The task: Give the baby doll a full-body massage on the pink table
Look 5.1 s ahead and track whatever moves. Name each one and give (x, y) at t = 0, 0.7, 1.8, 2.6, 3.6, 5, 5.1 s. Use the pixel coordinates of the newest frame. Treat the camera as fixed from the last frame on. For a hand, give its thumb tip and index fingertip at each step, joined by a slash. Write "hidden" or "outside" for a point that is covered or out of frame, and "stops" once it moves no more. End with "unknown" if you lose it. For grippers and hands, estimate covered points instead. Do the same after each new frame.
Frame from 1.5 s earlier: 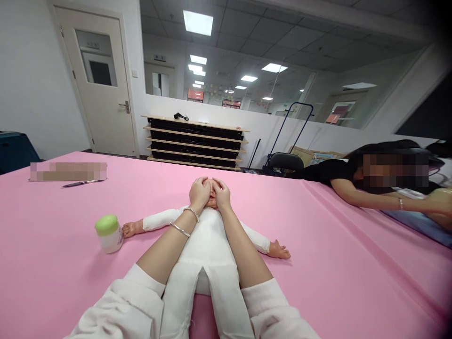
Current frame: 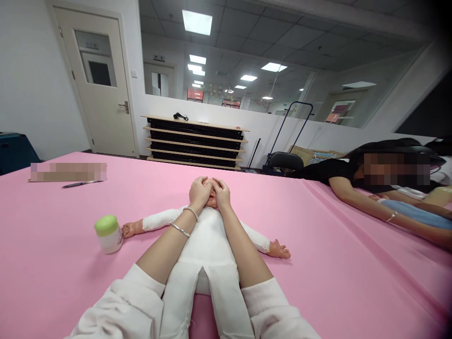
left hand: (208, 183)/(208, 178) (207, 183)/(208, 178) (204, 185)/(208, 177) (210, 193)/(201, 180) (210, 200)/(204, 185) stops
right hand: (215, 184)/(212, 179) (215, 184)/(212, 179) (219, 189)/(212, 179) (214, 190)/(221, 184) (212, 198)/(219, 187) stops

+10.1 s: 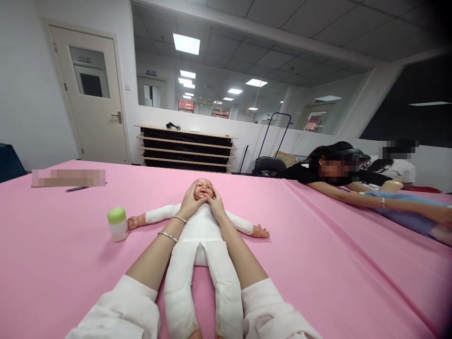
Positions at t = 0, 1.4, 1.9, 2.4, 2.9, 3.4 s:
left hand: (205, 197)/(198, 182) (198, 189)/(198, 182) (205, 197)/(199, 182) (198, 189)/(198, 182) (204, 196)/(198, 182) (198, 188)/(198, 183)

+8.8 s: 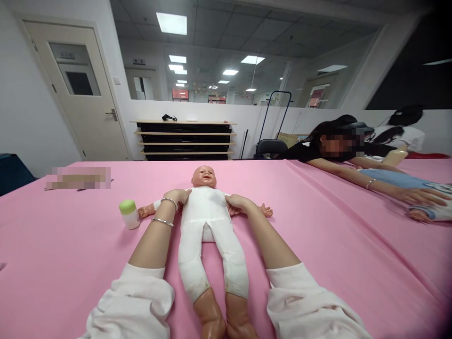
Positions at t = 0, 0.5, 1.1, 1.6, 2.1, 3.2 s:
small white bottle with green cap: (130, 214) (130, 214) (130, 214) (130, 214) (131, 213) (158, 217)
left hand: (195, 189)/(188, 206) (194, 191)/(190, 208) (178, 201)/(178, 210) (169, 204)/(168, 193) (141, 211)/(123, 198) (159, 225)/(163, 209)

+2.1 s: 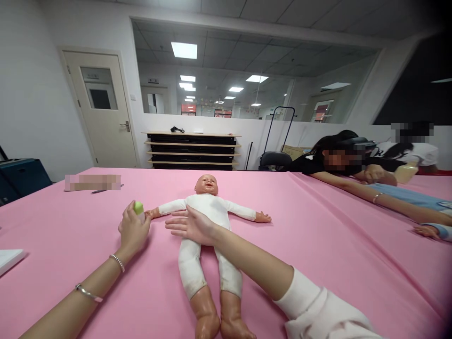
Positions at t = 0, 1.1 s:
small white bottle with green cap: (139, 215) (163, 220)
left hand: (149, 213)/(134, 200) (164, 227)/(168, 212)

